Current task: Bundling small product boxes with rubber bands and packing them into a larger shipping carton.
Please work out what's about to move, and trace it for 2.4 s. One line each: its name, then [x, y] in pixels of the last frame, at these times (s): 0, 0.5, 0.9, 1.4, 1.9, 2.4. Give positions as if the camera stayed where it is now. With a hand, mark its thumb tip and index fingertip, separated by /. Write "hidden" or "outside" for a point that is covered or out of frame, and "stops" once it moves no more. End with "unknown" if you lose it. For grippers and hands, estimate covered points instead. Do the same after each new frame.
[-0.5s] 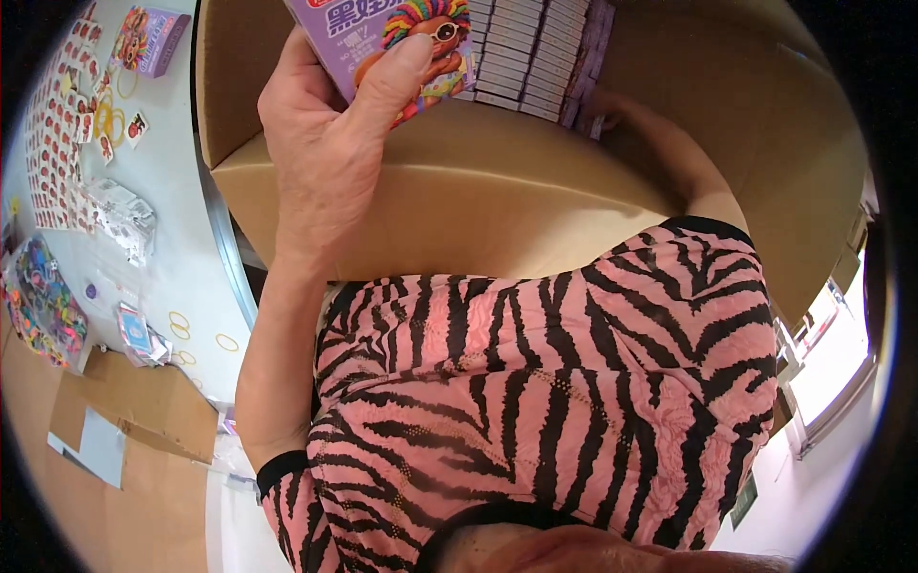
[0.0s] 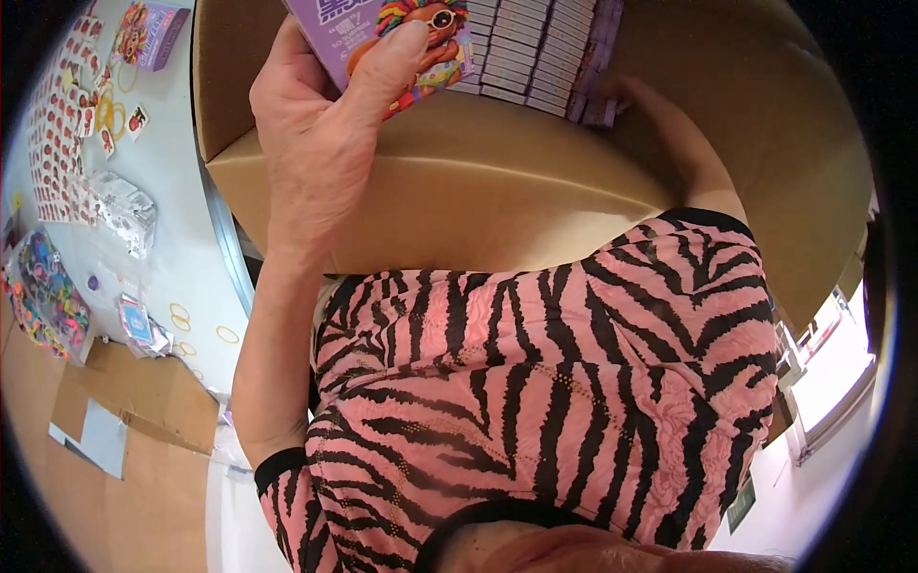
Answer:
purple cartoon product box bundle: [390, 39] [391, 44] [385, 48] [381, 43] [384, 32] [353, 0]
bundle of purple product boxes: [598, 100] [585, 96] [570, 97] [574, 94] [576, 97] [594, 101]
left hand: [415, 19]/outside [413, 22]/outside [411, 20]/outside [368, 48]/[349, 19] [393, 38]/[374, 7] outside
right hand: [605, 119]/[591, 115] [613, 97]/[599, 94] [570, 110]/[568, 93] [562, 93]/[563, 81] [547, 79]/[545, 74] outside

